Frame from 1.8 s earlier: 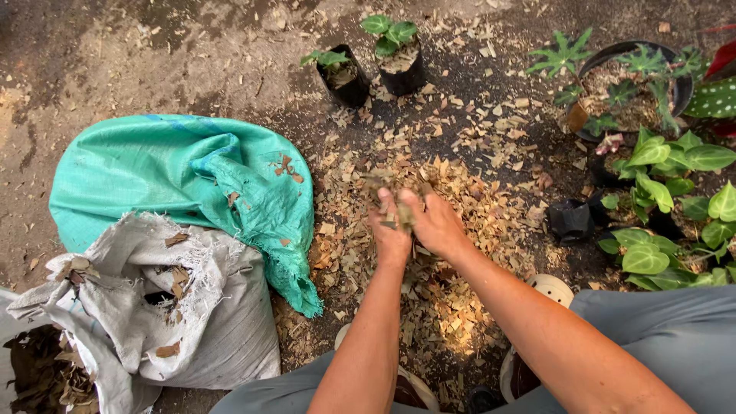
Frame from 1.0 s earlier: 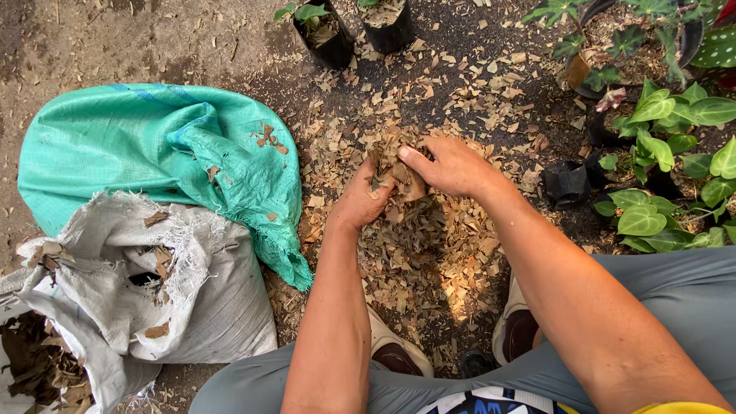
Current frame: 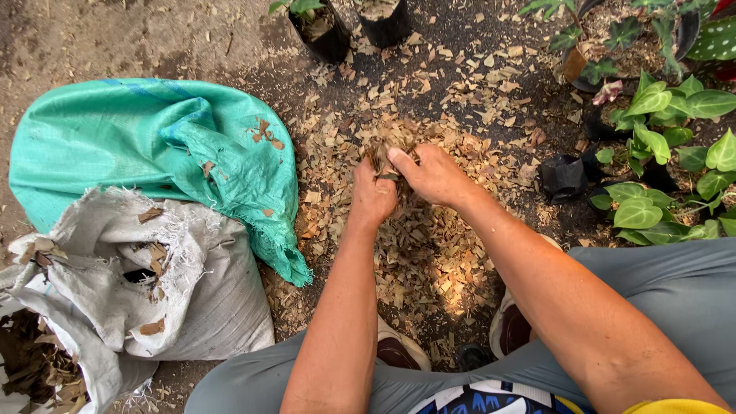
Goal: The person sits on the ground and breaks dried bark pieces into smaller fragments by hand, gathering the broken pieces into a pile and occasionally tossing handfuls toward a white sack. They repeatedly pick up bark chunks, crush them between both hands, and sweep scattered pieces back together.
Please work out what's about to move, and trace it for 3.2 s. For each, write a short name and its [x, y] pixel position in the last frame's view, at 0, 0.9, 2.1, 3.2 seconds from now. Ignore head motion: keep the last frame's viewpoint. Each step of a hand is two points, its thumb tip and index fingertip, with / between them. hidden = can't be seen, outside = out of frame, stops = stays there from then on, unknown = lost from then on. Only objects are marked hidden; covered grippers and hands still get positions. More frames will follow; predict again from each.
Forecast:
dried brown bark pieces: [388, 152] [395, 162] [409, 201] [402, 200]
left hand: [383, 165]/[382, 167] [383, 156]/[369, 145] [362, 205]/[358, 208] [368, 223]/[358, 230]
right hand: [397, 152]/[402, 172] [418, 148]/[416, 141] [637, 265]/[642, 228] [508, 161]/[509, 166]

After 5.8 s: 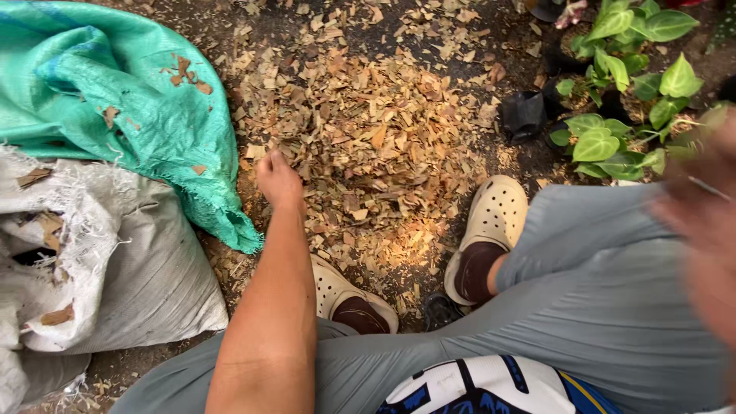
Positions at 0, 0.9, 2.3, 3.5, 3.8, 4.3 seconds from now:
dried brown bark pieces: [351, 155] [355, 128] [352, 114] [363, 99] [353, 99] [357, 100]
left hand: [279, 148]/[281, 146] [314, 146]/[327, 154] [340, 115]/[312, 134] [373, 102]/[373, 104] [347, 108]/[347, 105] [344, 113]/[346, 109]
right hand: outside/[704, 176] [388, 115]/[387, 115] [384, 86]/[380, 72] [387, 73]/[372, 80] [381, 66]/[378, 67] [381, 87]/[381, 102]

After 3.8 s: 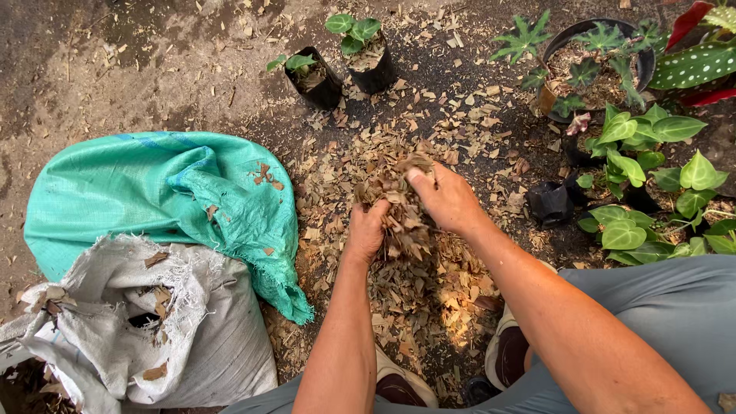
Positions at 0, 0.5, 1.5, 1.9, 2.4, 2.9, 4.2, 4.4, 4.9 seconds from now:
dried brown bark pieces: [393, 195] [397, 194] [392, 188] [391, 185] [388, 195] [394, 186] [392, 214] [404, 211] [398, 215]
left hand: [388, 202]/[388, 199] [386, 204]/[388, 200] [390, 189]/[384, 192] [390, 190]/[392, 193] [364, 185]/[355, 176] [393, 191]/[393, 189] [374, 211]/[359, 231] [371, 207]/[361, 217] [373, 225]/[341, 208]
right hand: [414, 174]/[413, 171] [416, 185]/[417, 195] [424, 182]/[412, 187] [403, 188]/[405, 200] [405, 188]/[406, 185] [400, 193]/[412, 170] unknown

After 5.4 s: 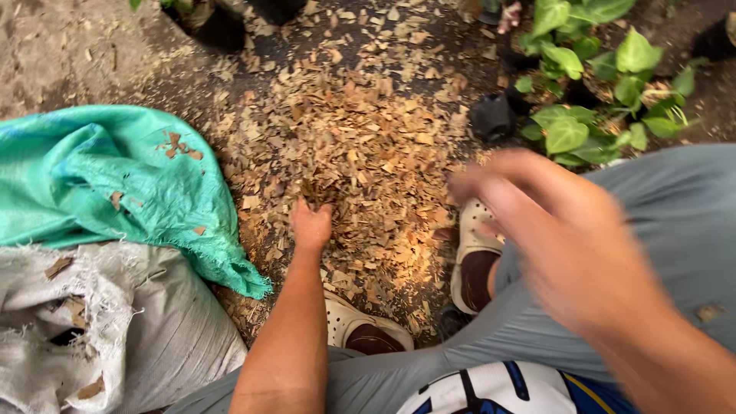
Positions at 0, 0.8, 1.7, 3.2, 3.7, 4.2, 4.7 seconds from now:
dried brown bark pieces: [351, 167] [337, 152] [323, 144] [334, 140] [320, 136] [323, 141] [328, 131]
left hand: [325, 205]/[307, 196] [318, 165]/[319, 164] [309, 141]/[302, 157] [307, 135]/[321, 145] [311, 128]/[310, 124] [312, 129]/[315, 122] [332, 155]/[335, 153]
right hand: [508, 207]/[491, 201] [343, 146]/[350, 133] [320, 152]/[335, 154] [347, 127]/[358, 128] [334, 133]/[338, 135] [354, 136]/[342, 135] [342, 111]/[336, 125]

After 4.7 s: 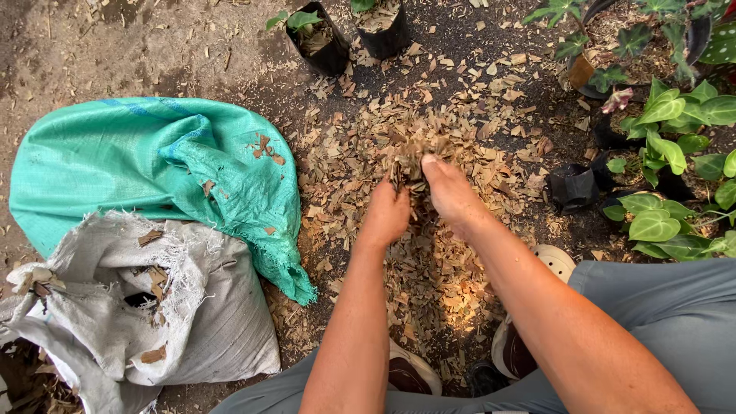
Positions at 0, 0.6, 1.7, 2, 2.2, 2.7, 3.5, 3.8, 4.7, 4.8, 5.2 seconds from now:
dried brown bark pieces: [408, 167] [425, 168] [407, 159] [388, 154] [381, 164] [411, 175] [417, 170] [403, 158] [418, 170] [415, 173] [404, 162]
left hand: [406, 188]/[407, 187] [417, 185]/[428, 185] [373, 173]/[354, 169] [382, 166]/[381, 165] [388, 179]/[380, 170] [394, 186]/[393, 176] [403, 167]/[392, 163] [402, 167]/[401, 170] [410, 163]/[416, 177] [394, 159]/[406, 175] [412, 167]/[405, 163]
right hand: [430, 154]/[417, 162] [443, 159]/[436, 171] [432, 150]/[455, 139] [383, 152]/[386, 147] [402, 139]/[388, 140] [414, 151]/[425, 139] [437, 151]/[431, 159] [413, 163]/[411, 168] [431, 143]/[422, 167] [442, 144]/[426, 166] [456, 136]/[407, 151]

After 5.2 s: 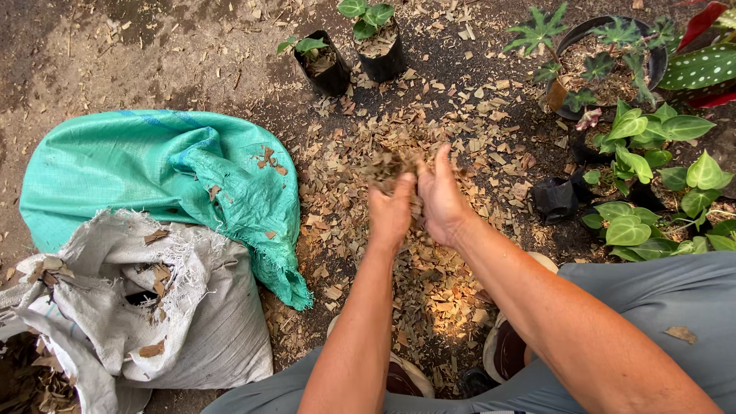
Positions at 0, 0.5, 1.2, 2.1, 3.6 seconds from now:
dried brown bark pieces: [400, 170] [392, 156] [393, 176] [392, 194] [402, 213]
left hand: [407, 175]/[400, 173] [386, 162]/[379, 170] [386, 177]/[385, 178] [370, 192]/[379, 195] [355, 219]/[331, 217]
right hand: [447, 145]/[402, 161] [406, 153]/[406, 163] [407, 171]/[403, 175] [399, 203]/[408, 212] [459, 196]/[489, 188]

